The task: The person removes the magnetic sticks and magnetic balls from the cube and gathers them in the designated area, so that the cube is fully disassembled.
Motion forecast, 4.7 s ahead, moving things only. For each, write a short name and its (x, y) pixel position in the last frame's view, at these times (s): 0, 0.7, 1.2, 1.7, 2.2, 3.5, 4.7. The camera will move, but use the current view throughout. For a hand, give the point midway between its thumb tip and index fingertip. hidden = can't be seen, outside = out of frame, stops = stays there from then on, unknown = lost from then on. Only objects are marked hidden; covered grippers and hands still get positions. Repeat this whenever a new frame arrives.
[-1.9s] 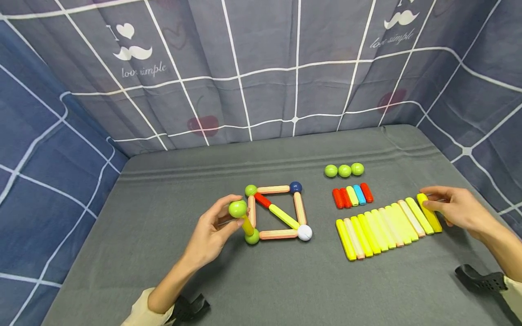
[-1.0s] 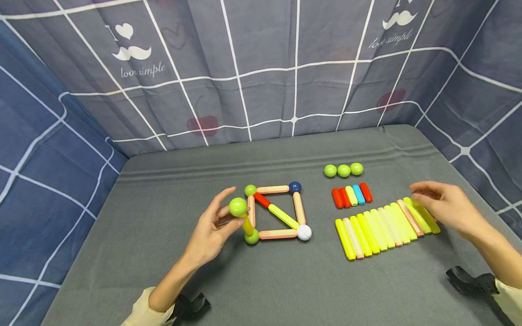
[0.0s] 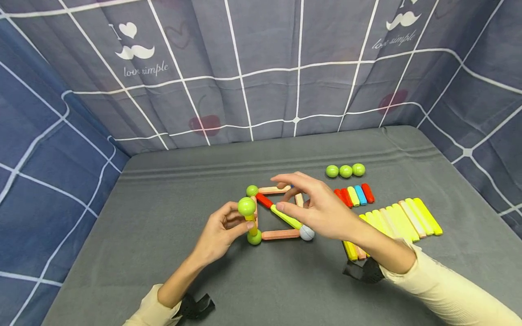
green magnetic ball: (246, 206) (248, 210) (255, 210) (296, 195) (357, 182) (371, 168) (370, 167)
left hand: (250, 220) (250, 224) (250, 225) (249, 224) (256, 229) (256, 238) (256, 235)
right hand: (272, 196) (242, 213) (248, 211) (292, 195) (356, 181) (371, 165) (285, 209)

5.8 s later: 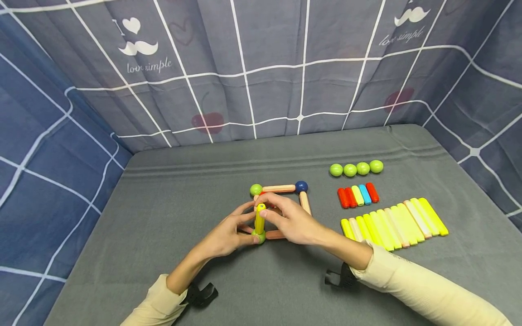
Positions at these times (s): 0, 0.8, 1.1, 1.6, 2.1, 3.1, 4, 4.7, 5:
long yellow magnetic stick: (259, 219) (284, 214) (300, 218) (360, 208) (430, 204) (442, 217) hidden (439, 214) (439, 214)
white magnetic ball: (312, 233) (312, 233) (312, 233) (307, 236) (303, 240) stops
long pink magnetic stick: (305, 203) hidden hidden (302, 212) (299, 214) stops
long lime magnetic stick: (291, 216) (291, 216) (291, 216) (287, 219) (282, 222) stops
short red magnetic stick: (265, 194) (265, 194) (265, 194) (266, 203) (261, 205) stops
magnetic frame of pink sticks with green and blue balls: (256, 197) (257, 203) (257, 203) (254, 205) (249, 207) stops
left hand: (261, 226) (259, 228) (259, 228) (254, 231) (250, 234) stops
right hand: (254, 213) (275, 200) (294, 200) (357, 192) (424, 185) (439, 203) (382, 207) (294, 249) (295, 246)

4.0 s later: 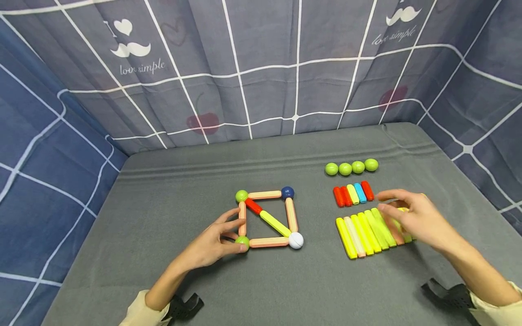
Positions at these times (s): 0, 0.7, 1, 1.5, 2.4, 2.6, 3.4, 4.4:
white magnetic ball: (296, 240) (296, 240) (296, 239) (297, 242) (316, 169) stops
right hand: (377, 205) (289, 248) (291, 246) (289, 247) (315, 168) (315, 168) (318, 167) (285, 208)

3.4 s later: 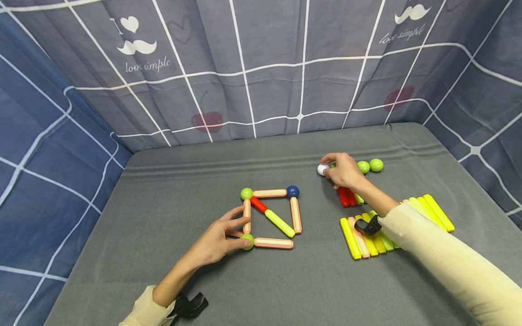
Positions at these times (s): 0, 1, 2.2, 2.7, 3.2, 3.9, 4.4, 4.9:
long pink magnetic stick: (296, 216) (296, 216) (303, 218) (367, 214) (444, 206) (446, 211) stops
right hand: (322, 166) (289, 208) (299, 210) (361, 205) (440, 193) (447, 202) (444, 195) (358, 205)

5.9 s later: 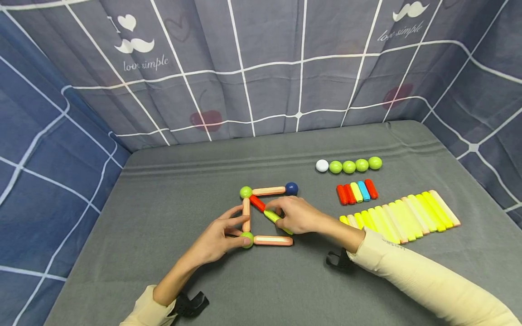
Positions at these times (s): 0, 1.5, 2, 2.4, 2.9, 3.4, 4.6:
long lime magnetic stick: (277, 220) (330, 228) (340, 232) (341, 234) (340, 234) (333, 231) (333, 231)
right hand: (269, 219) (324, 222) (336, 226) (335, 227) (333, 225) (292, 238) (262, 243)

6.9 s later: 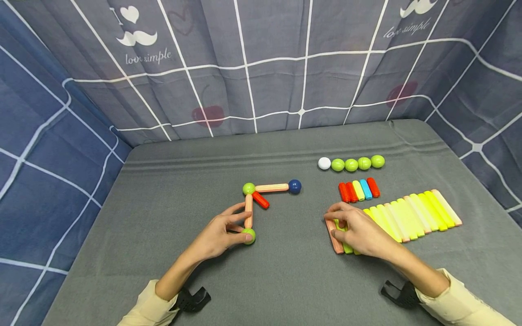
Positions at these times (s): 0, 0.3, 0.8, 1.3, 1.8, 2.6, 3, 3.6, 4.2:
long pink magnetic stick: (334, 235) (333, 236) (330, 223) stops
short red magnetic stick: (260, 200) (260, 200) (260, 200) (258, 198) (258, 199) (309, 193) (332, 190) (335, 191) (337, 192)
right hand: (328, 226) (327, 226) (276, 208) (252, 201) (254, 200) (305, 191) (330, 190) (333, 190) (334, 186)

